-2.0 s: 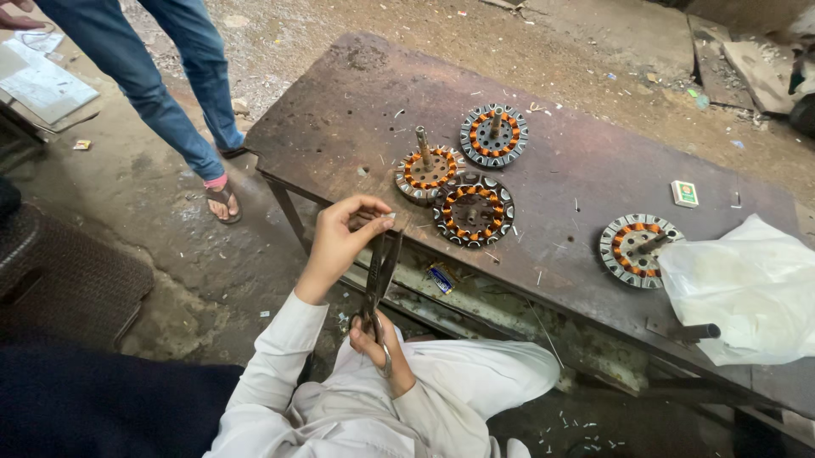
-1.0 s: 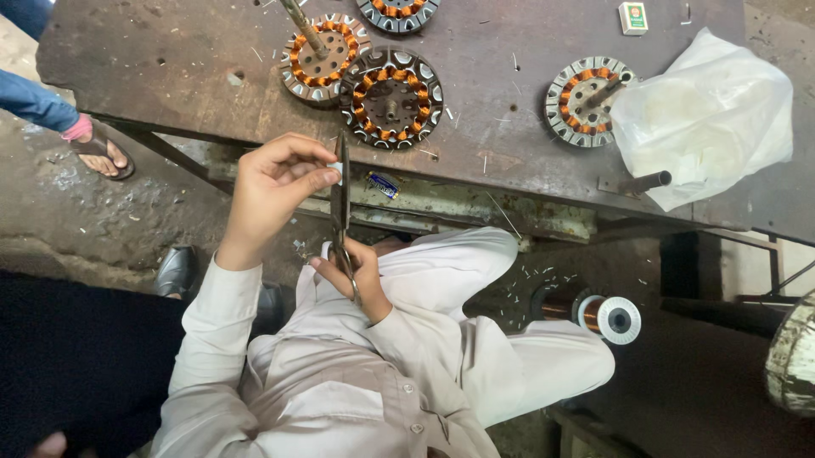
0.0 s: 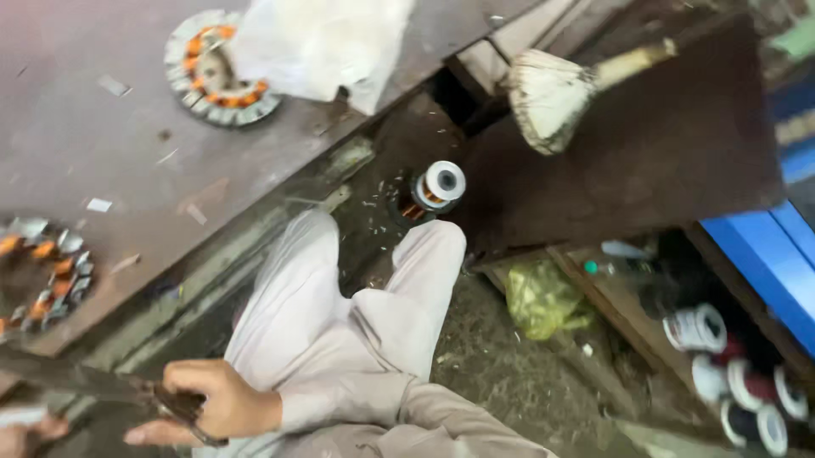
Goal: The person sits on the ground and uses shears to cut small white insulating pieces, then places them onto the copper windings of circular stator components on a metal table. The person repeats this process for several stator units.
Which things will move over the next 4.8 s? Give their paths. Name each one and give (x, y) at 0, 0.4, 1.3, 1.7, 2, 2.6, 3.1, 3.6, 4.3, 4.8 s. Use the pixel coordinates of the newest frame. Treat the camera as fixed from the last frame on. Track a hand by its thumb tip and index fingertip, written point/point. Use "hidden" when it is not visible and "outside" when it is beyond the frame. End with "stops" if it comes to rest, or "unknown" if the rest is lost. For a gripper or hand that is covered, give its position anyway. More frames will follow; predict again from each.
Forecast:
large metal shears: (121, 389) (190, 175) (122, 165) stops
dark stator with copper windings: (25, 280) (25, 280) (25, 280) (25, 280) (25, 280) (25, 280) outside (90, 270) (108, 289) (96, 285)
small white insulating piece: (20, 416) (54, 388) (138, 317) (123, 338) (102, 356) (90, 329) (51, 322) (82, 285) (78, 300) (77, 298)
right hand: (138, 434)/(185, 404) (195, 276)/(223, 248) (156, 324)/(151, 313) (135, 335)/(129, 326) (115, 355)/(101, 347) (106, 333)/(102, 320) (57, 328)/(58, 311) (98, 296)/(97, 281) (98, 300)/(102, 289) (90, 293)/(106, 281)

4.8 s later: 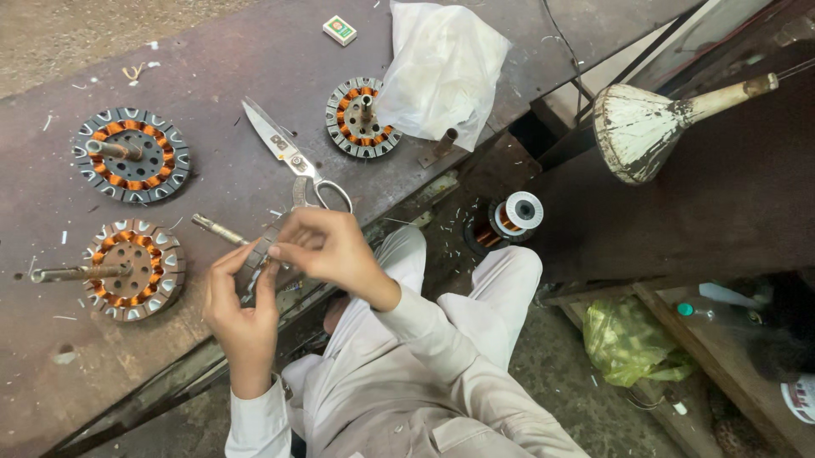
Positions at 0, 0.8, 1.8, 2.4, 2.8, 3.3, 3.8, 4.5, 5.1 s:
large metal shears: (298, 163) (298, 163) (298, 163) (298, 163) (298, 163) (298, 163) (298, 163) (336, 191) (375, 267)
dark stator with copper windings: (267, 252) (275, 244) (265, 259) (274, 269) (271, 260) (242, 235) (230, 246) (236, 239) (236, 239)
left hand: (272, 264)/(252, 251) (263, 257)/(244, 239) (255, 265)/(236, 254) (270, 286)/(247, 272) (255, 268)/(227, 257) (218, 232)/(191, 210) (200, 243)/(171, 221) (319, 218)/(312, 203) (447, 124)/(463, 102)
right hand: (274, 253)/(284, 246) (278, 251)/(270, 238) (269, 254)/(261, 235) (275, 279)/(275, 256) (267, 256)/(260, 235) (248, 209)/(240, 191) (310, 220)/(310, 202) (356, 246)/(365, 223) (363, 283)/(373, 287)

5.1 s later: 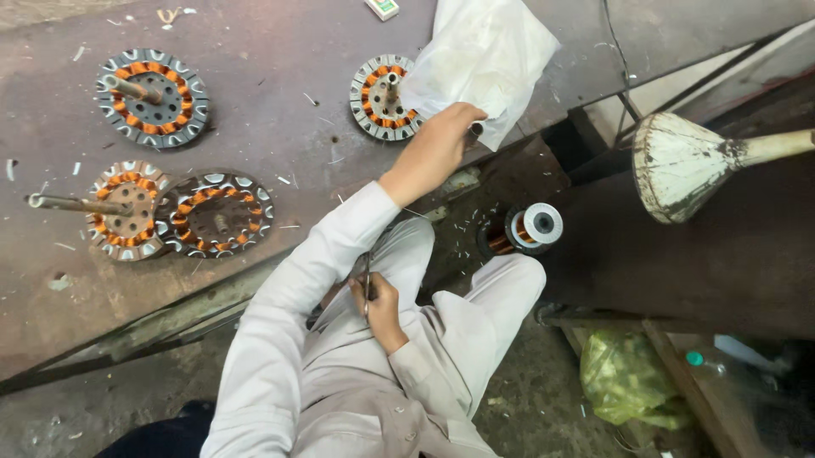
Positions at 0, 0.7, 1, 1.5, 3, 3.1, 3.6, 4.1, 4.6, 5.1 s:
large metal shears: (368, 270) (376, 269) (380, 268) (364, 283) (293, 283) (290, 282) (289, 280) (339, 163) (348, 170) (337, 272)
small white insulating piece: hidden hidden hidden hidden (240, 279) (235, 277) (242, 281) (235, 282) (253, 283) (207, 269)
left hand: (461, 137)/(482, 116) (509, 106)/(507, 107) (505, 106)/(505, 107) (316, 280)/(320, 263) (224, 287)/(216, 281) (223, 287)/(214, 282) (225, 293)/(218, 280) (234, 292)/(228, 276) (247, 289)/(243, 284) (219, 273)/(212, 260)
right hand: (354, 283)/(362, 289) (359, 293)/(364, 283) (362, 286)/(364, 293) (340, 319)/(338, 311) (278, 326)/(275, 307) (279, 326)/(275, 305) (284, 325)/(284, 305) (318, 228)/(342, 224) (342, 218)/(367, 209) (314, 303)/(317, 314)

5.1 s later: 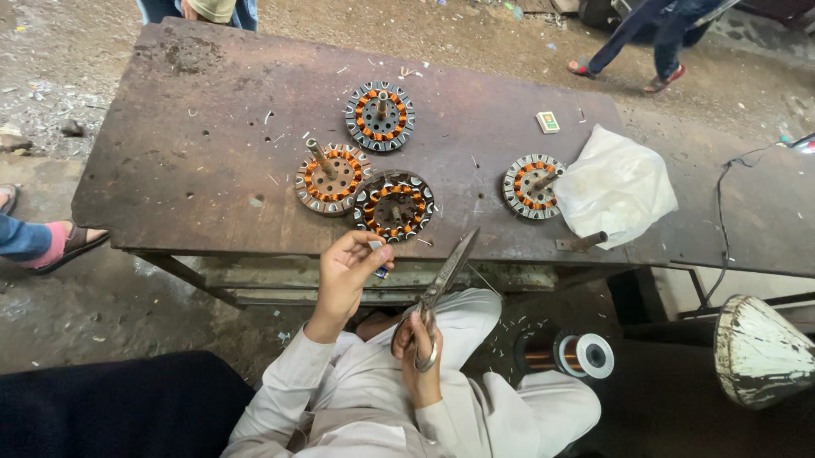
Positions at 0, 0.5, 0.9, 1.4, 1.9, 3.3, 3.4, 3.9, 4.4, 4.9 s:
large metal shears: (430, 299) (387, 317) (372, 320) (384, 315) (394, 324) (387, 323) (390, 323) (398, 319) (489, 209) (478, 203)
small white insulating piece: (376, 246) (375, 243) (359, 229) (391, 261) (409, 269) (394, 255) (394, 261) (407, 272) (383, 248) (406, 255)
left hand: (384, 253)/(382, 240) (372, 248)/(370, 237) (362, 241)/(357, 218) (393, 269)/(387, 253) (407, 276)/(401, 263) (392, 260)/(389, 246) (394, 267)/(390, 251) (404, 277)/(401, 261) (379, 256)/(377, 238) (395, 261)/(398, 248)
right hand: (419, 313)/(413, 325) (369, 355)/(372, 341) (345, 379)/(359, 356) (347, 353)/(373, 359) (360, 350)/(381, 361) (357, 360)/(376, 355) (359, 359)/(378, 355) (373, 348)/(379, 331) (474, 247)/(489, 251) (430, 263)/(431, 257)

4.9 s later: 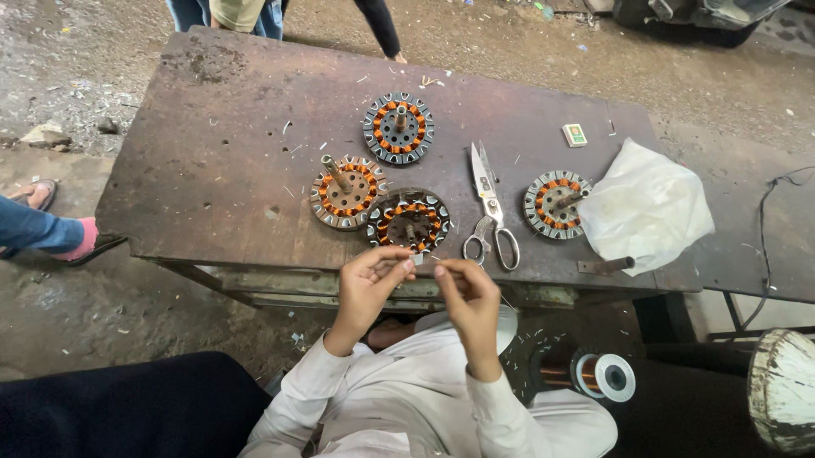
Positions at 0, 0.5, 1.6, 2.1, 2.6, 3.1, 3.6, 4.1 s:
dark stator with copper windings: (407, 223) (407, 223) (407, 223) (410, 227) (420, 243) (432, 249) stops
small white insulating piece: (416, 260) (432, 275) (402, 294) (423, 215) (428, 238) (443, 246) stops
left hand: (406, 265)/(409, 251) (423, 278)/(424, 273) (399, 283)/(396, 276) (410, 214)/(409, 186) (416, 246)/(424, 220) (431, 255)/(441, 230) stops
right hand: (441, 268)/(442, 261) (439, 282)/(442, 271) (404, 300)/(406, 285) (423, 224)/(429, 218) (426, 245)/(434, 238) (446, 250)/(451, 243) (453, 250)/(458, 245) (442, 252)/(453, 248)

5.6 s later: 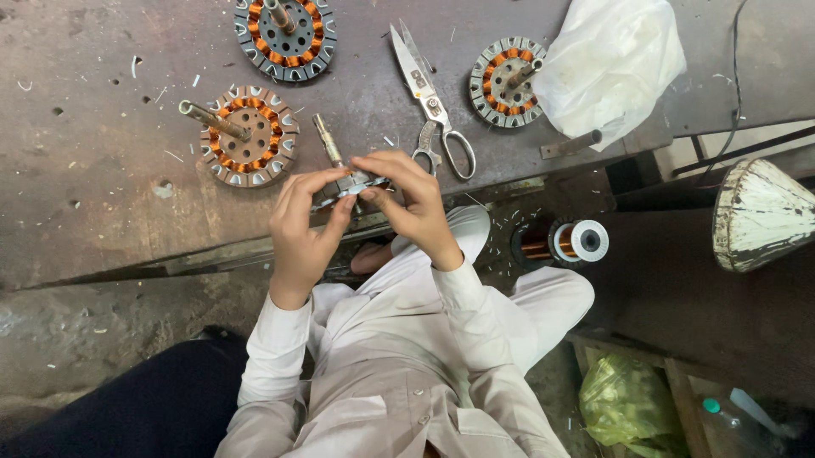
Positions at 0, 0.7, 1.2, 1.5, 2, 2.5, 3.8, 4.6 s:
large metal shears: (432, 106) (432, 106) (432, 106) (432, 106) (440, 139) (440, 227) (417, 268) (404, 243)
dark stator with copper windings: (349, 188) (353, 204) (334, 169) (334, 159) stops
small white insulating piece: hidden hidden hidden hidden hidden hidden (449, 189) (403, 211)
left hand: (352, 195)/(337, 174) (351, 211)/(336, 191) (319, 164)/(291, 127) (310, 169)/(288, 134) (424, 200)/(429, 185) (603, 113)/(626, 106) (455, 196)/(457, 176) (408, 216)/(409, 204)
right hand: (363, 195)/(359, 161) (360, 209)/(362, 185) (346, 148)/(342, 118) (403, 165)/(410, 142) (438, 201)/(448, 178) (440, 240)/(454, 228) (405, 263)/(397, 255) (377, 266)/(388, 250)

